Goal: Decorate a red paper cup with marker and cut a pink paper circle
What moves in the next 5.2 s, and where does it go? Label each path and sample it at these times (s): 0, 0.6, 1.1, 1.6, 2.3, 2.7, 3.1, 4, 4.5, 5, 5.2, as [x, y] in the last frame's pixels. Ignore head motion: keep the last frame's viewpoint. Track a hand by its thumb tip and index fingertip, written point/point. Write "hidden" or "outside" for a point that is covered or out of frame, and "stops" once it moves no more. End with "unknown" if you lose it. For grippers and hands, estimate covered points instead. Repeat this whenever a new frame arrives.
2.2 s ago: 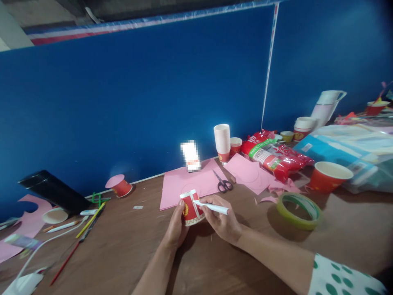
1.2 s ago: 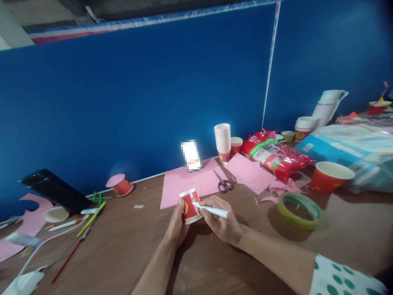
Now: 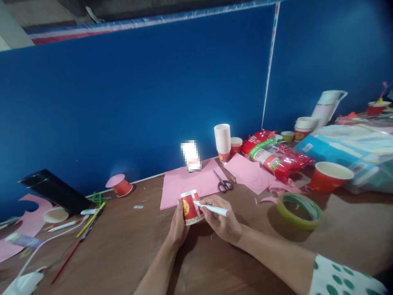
left hand: [184, 200]/[194, 203] [190, 203]/[191, 199] [188, 202]/[194, 195] [188, 201]/[192, 195] [189, 201]/[194, 194] [189, 201]/[194, 195] [188, 201]/[193, 195] [184, 201]/[193, 199] stops

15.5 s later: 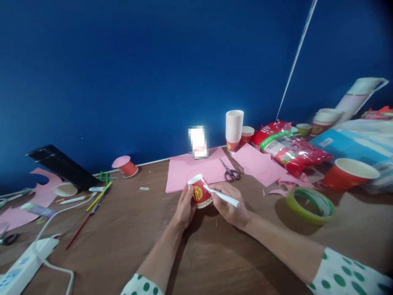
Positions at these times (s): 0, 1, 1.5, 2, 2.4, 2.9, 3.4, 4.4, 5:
red paper cup with gold emblem: [200, 191] [194, 188] [190, 188] [190, 189] [191, 189] [193, 189] stops
white marker: [223, 196] [220, 201] [210, 213] [210, 215] [216, 203] [215, 206] [216, 204] stops
left hand: [193, 185]/[198, 178] [185, 182]/[194, 178] [178, 181]/[193, 180] [179, 181]/[195, 180] [181, 180]/[196, 179] [184, 181]/[198, 178] stops
right hand: [214, 193]/[208, 191] [212, 197]/[204, 192] [204, 208]/[195, 199] [204, 212]/[194, 203] [210, 201]/[204, 199] [209, 204]/[200, 199] [209, 203]/[200, 197] stops

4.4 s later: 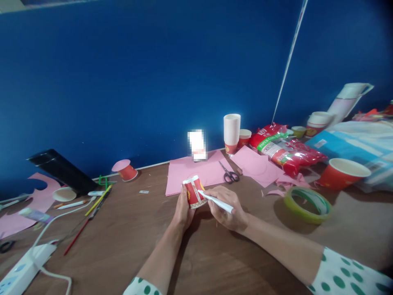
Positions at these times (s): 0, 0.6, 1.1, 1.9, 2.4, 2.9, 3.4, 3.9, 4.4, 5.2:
white marker: [218, 202] [218, 202] [218, 203] [218, 202] [220, 202] [216, 212] [217, 202] [213, 198] [214, 196] [216, 192]
right hand: [211, 201]/[203, 197] [210, 201]/[202, 197] [211, 201]/[202, 197] [212, 201]/[204, 196] [213, 199]/[205, 195] [208, 210]/[198, 203] [212, 200]/[203, 193] [210, 201]/[201, 191] [210, 199]/[201, 189] [211, 196]/[206, 184]

